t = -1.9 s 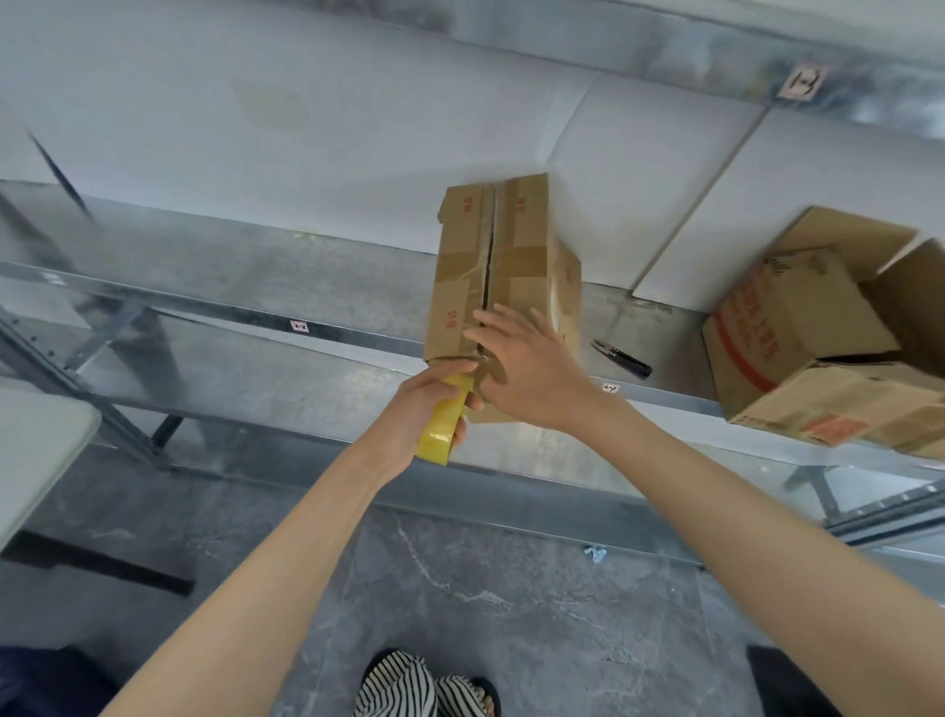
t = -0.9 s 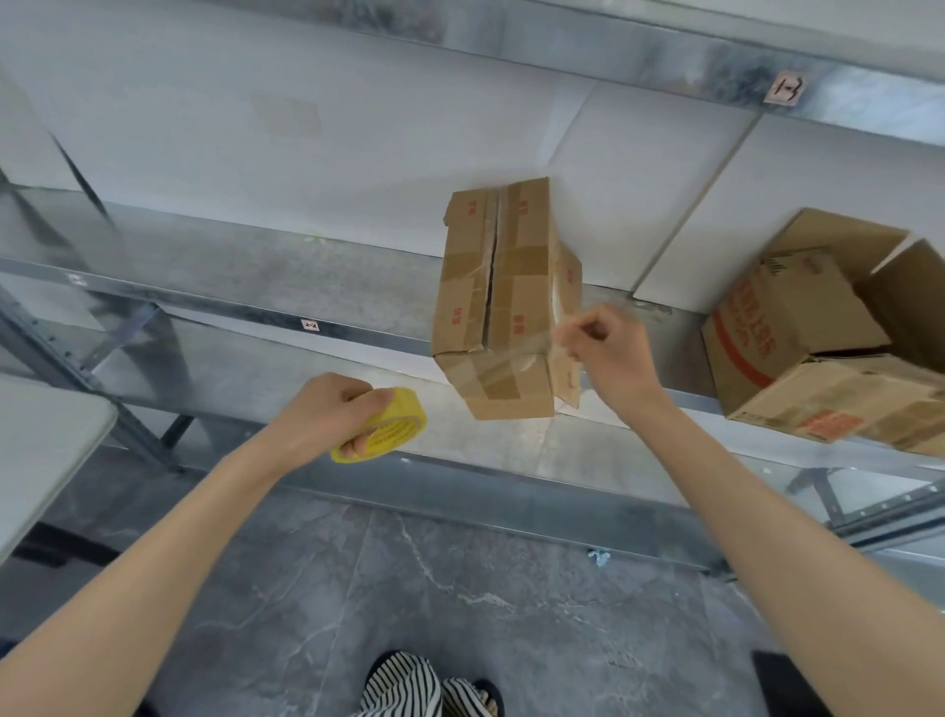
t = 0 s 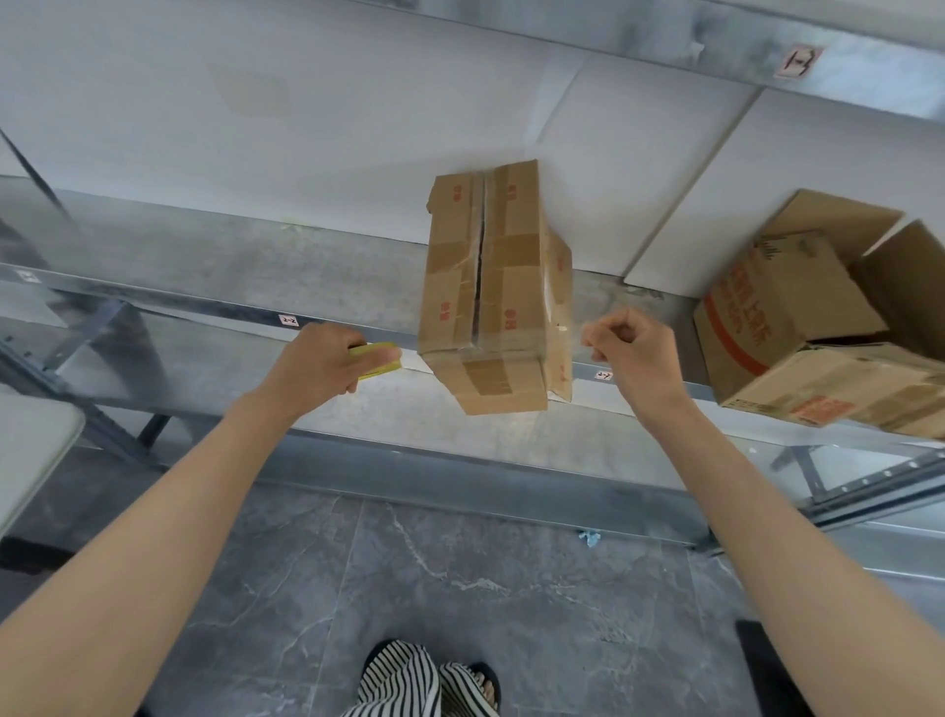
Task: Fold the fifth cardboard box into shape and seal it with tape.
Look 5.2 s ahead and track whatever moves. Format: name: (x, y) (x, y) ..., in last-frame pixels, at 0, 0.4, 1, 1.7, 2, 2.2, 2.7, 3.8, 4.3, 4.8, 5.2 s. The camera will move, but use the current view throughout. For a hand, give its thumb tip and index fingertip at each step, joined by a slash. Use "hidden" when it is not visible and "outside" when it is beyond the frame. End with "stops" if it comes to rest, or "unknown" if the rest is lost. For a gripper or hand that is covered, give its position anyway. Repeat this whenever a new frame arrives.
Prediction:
taped brown cardboard box: (493, 288) (493, 288) (493, 288) (493, 288) (520, 280) (537, 279) (574, 275) (614, 263) (614, 255) (622, 252) (635, 251)
yellow tape roll: (366, 362) (379, 364) (408, 358) (412, 364) (455, 342) (489, 329) (560, 337) (680, 337) (653, 370) (659, 353) (657, 354)
small black-handled snips: (618, 344) (618, 344) (618, 344) (610, 339) (643, 276) (655, 279) (704, 255) (723, 259) (711, 260) (727, 252) (771, 294)
left hand: (397, 346)/(354, 374) (405, 347)/(370, 380) (426, 335)/(401, 372) (422, 343)/(403, 377) (473, 324)/(452, 358) (526, 314)/(476, 349) (604, 317)/(556, 355) (702, 322)/(691, 346) (676, 341)/(680, 363) (683, 312)/(685, 297) (688, 309)/(689, 314)
right hand: (587, 331)/(589, 335) (584, 335)/(582, 337) (559, 337)/(561, 346) (610, 342)/(622, 350) (635, 285)/(633, 299) (609, 269)/(603, 283) (669, 267)/(661, 254) (678, 292)/(699, 240) (670, 286)/(690, 238) (689, 274)/(707, 231) (770, 297)/(752, 311)

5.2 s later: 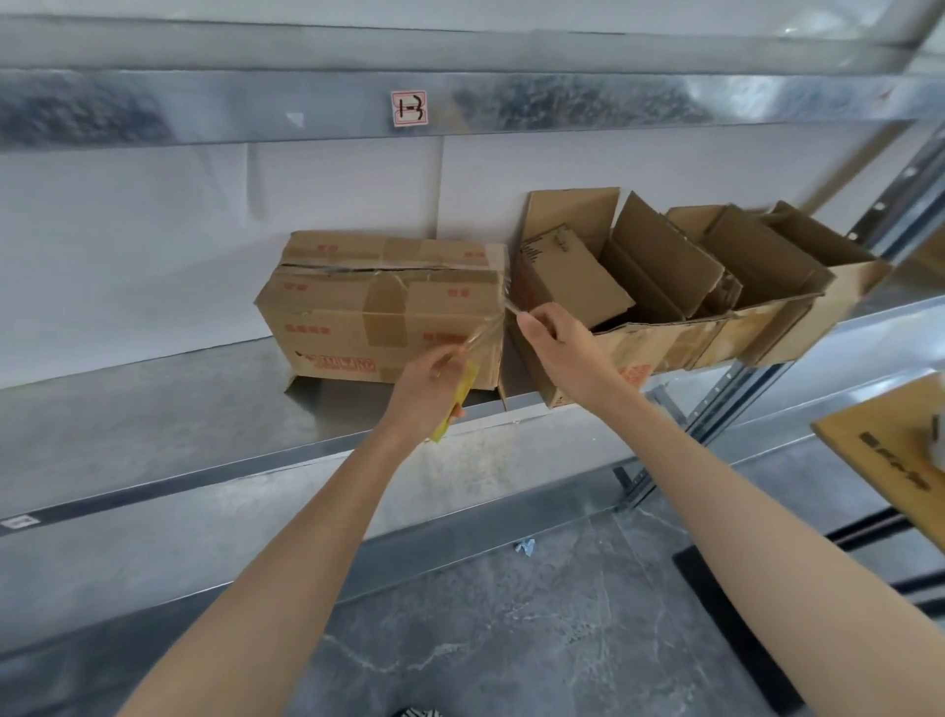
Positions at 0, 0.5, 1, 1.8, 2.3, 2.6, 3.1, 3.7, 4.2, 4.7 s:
taped brown cardboard box: (387, 310) (387, 310) (387, 310) (391, 304) (360, 319) (348, 325) (344, 331) (328, 329) stops
yellow tape roll: (452, 401) (462, 407) (460, 407) (441, 414) (399, 428) (323, 441) (193, 429) (196, 457) (107, 432) (109, 434)
small black-handled snips: (518, 313) (521, 367) (504, 361) (502, 282) (477, 299) (459, 307) (450, 312) (445, 316) stops
left hand: (460, 348)/(469, 348) (468, 356)/(484, 365) (467, 354)/(481, 363) (475, 375)/(463, 379) (403, 378)/(415, 396) (334, 405)/(335, 393) (218, 436)/(202, 374) (234, 474)/(234, 439) (118, 454)/(130, 445) (225, 406)/(190, 377)
right hand: (521, 314)/(518, 329) (525, 361)/(519, 382) (509, 355)/(498, 384) (479, 313)/(490, 260) (454, 315)/(451, 283) (443, 321)/(436, 292) (441, 316)/(434, 285) (434, 320)/(426, 290) stops

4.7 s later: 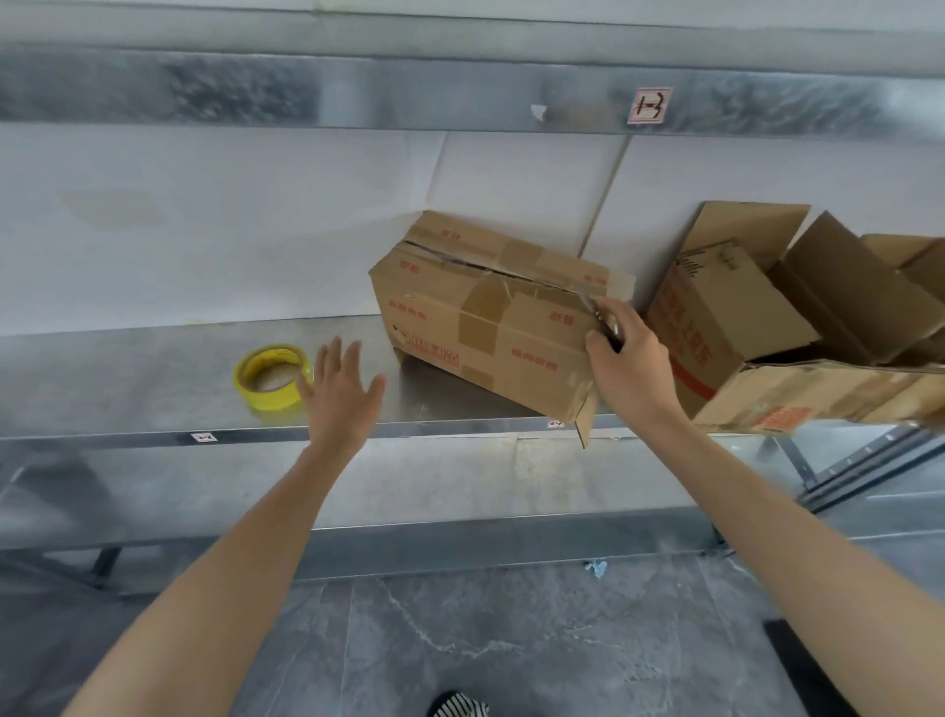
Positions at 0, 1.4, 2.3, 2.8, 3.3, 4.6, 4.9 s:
taped brown cardboard box: (495, 318) (498, 348) (499, 340) (491, 343) (486, 341) (472, 341) (462, 343)
small black-handled snips: (607, 325) (611, 312) hidden hidden hidden (595, 386) (595, 386)
left hand: (377, 372)/(351, 341) (484, 335)/(444, 306) (470, 330)/(447, 301) (430, 392)/(445, 407) (416, 382)/(408, 382) (473, 398)/(432, 340) (464, 438)/(421, 360)
right hand: (598, 328)/(590, 294) (593, 307)/(596, 328) (556, 307)/(552, 295) (525, 326)/(530, 292) (519, 326)/(528, 294) (481, 406)/(493, 333) (472, 437)/(480, 353)

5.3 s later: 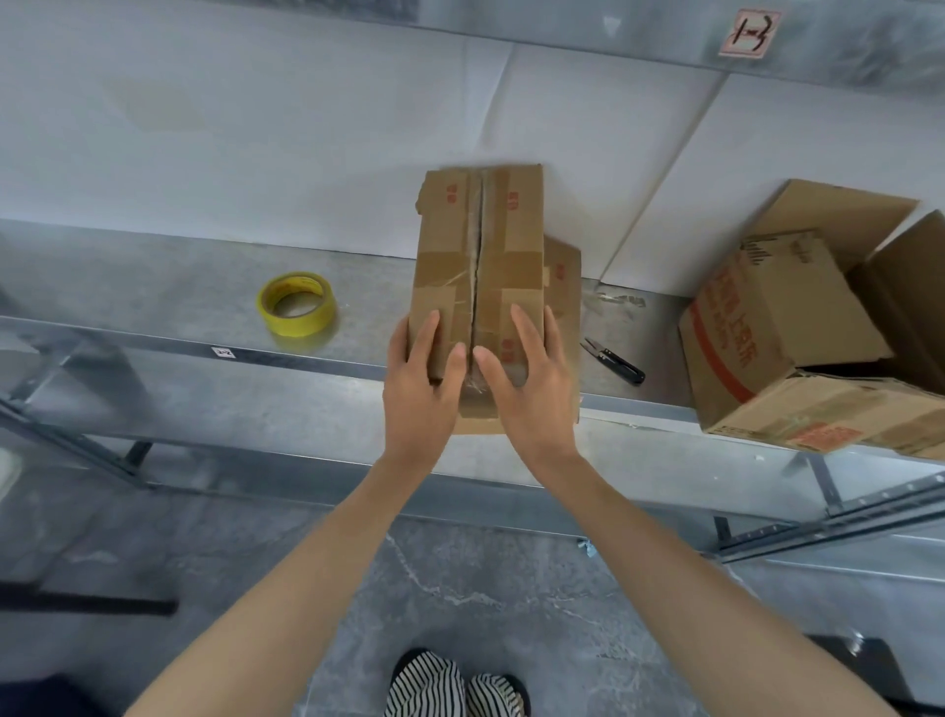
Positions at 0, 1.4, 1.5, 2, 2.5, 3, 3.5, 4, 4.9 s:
taped brown cardboard box: (484, 296) (462, 282) (467, 284) (481, 289) (465, 275) (471, 307) (479, 301) (483, 310) (511, 310)
left hand: (458, 346)/(433, 311) (469, 285)/(412, 256) (452, 271)/(404, 246) (399, 216)/(353, 188) (363, 230)/(347, 216) (363, 282)/(311, 264) (416, 286)/(369, 259) (469, 325)/(414, 277) (486, 342)/(478, 289)
right hand: (478, 345)/(512, 302) (504, 292)/(531, 267) (457, 343)/(495, 296) (548, 329)/(571, 278) (554, 257)/(593, 226) (505, 271)/(570, 243) (480, 293)/(532, 263) (522, 297)/(521, 265) (552, 301)/(556, 270)

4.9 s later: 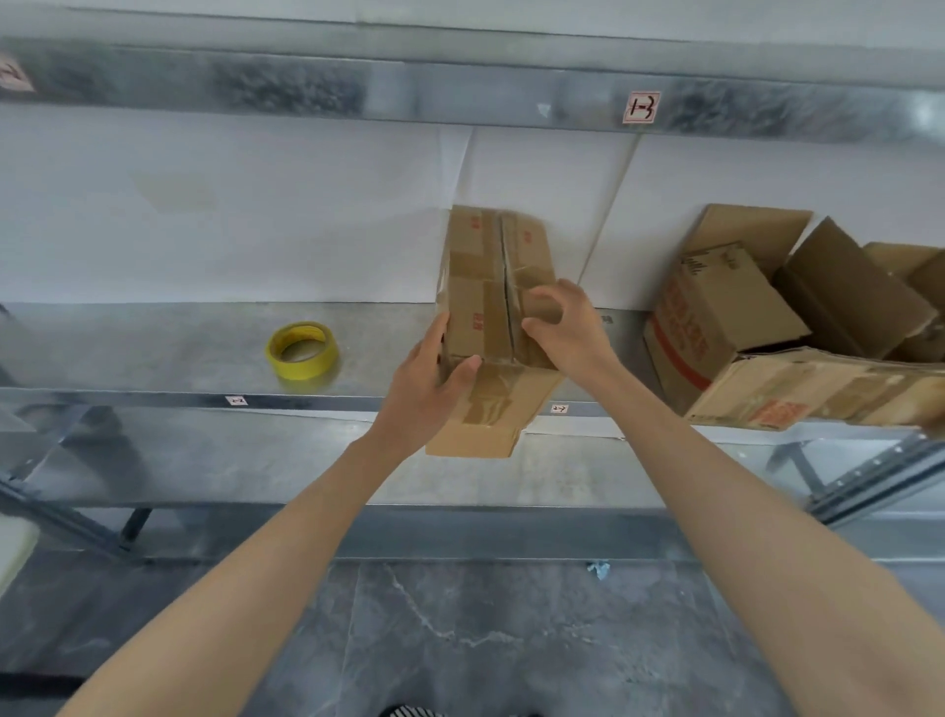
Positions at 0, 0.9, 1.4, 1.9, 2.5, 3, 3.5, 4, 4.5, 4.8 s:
taped brown cardboard box: (495, 328) (505, 332) (512, 326) (453, 326) stops
yellow tape roll: (303, 352) (303, 352) (303, 352) (303, 352) (303, 352) (303, 352) (297, 353) (298, 310) (306, 334) (300, 398)
left hand: (477, 354)/(466, 312) (487, 373)/(461, 332) (482, 358)/(460, 314) (419, 358)/(398, 316) (409, 367)/(399, 332) (385, 364)/(367, 330) (298, 382)/(303, 362) (299, 344)/(298, 344) (326, 328)/(281, 355) (319, 377)/(269, 400)
right hand: (528, 317)/(528, 292) (535, 335)/(550, 304) (538, 316)/(551, 284) (471, 327)/(478, 301) (465, 355)/(472, 315) (443, 335)/(451, 289) (386, 326)/(392, 290) (336, 299)/(353, 271) (412, 286)/(405, 296) (506, 326)/(501, 333)

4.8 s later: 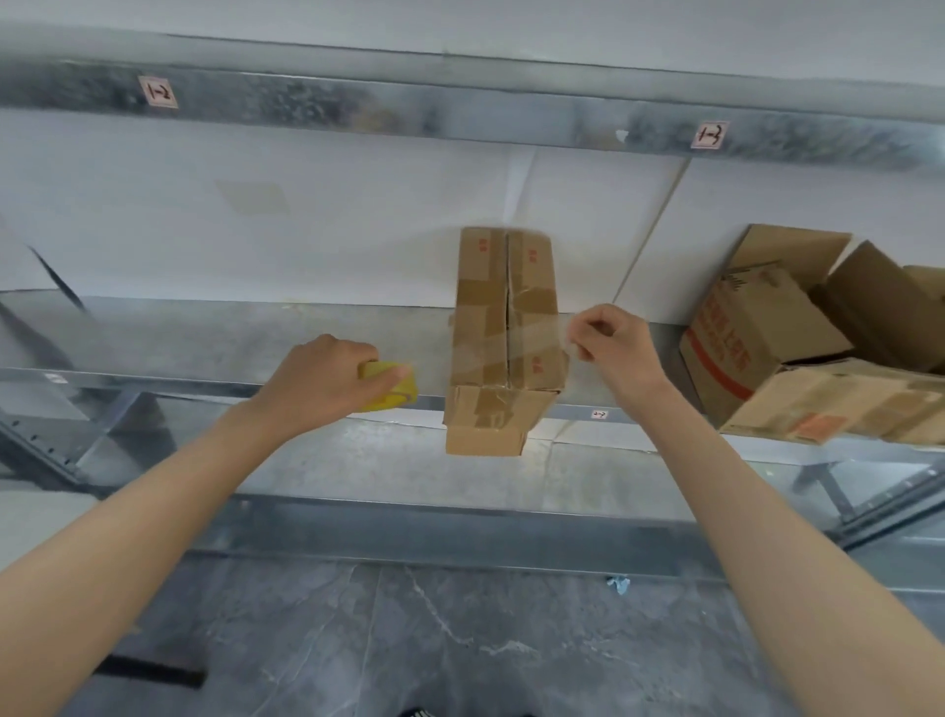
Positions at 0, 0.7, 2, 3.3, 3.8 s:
taped brown cardboard box: (505, 340) (505, 340) (505, 340) (534, 316) (531, 317)
yellow tape roll: (382, 386) (381, 391) (424, 375) (482, 391) (454, 396)
small black-handled snips: (630, 378) (630, 378) (626, 366) (550, 322) (539, 337)
left hand: (403, 367)/(355, 387) (400, 378)/(359, 389) (419, 378)/(409, 393) (503, 386)/(490, 395) (471, 396)/(479, 404)
right hand: (568, 329)/(566, 334) (619, 388)/(614, 392) (615, 366)/(625, 360) (516, 348)/(549, 330) (517, 352)/(550, 329)

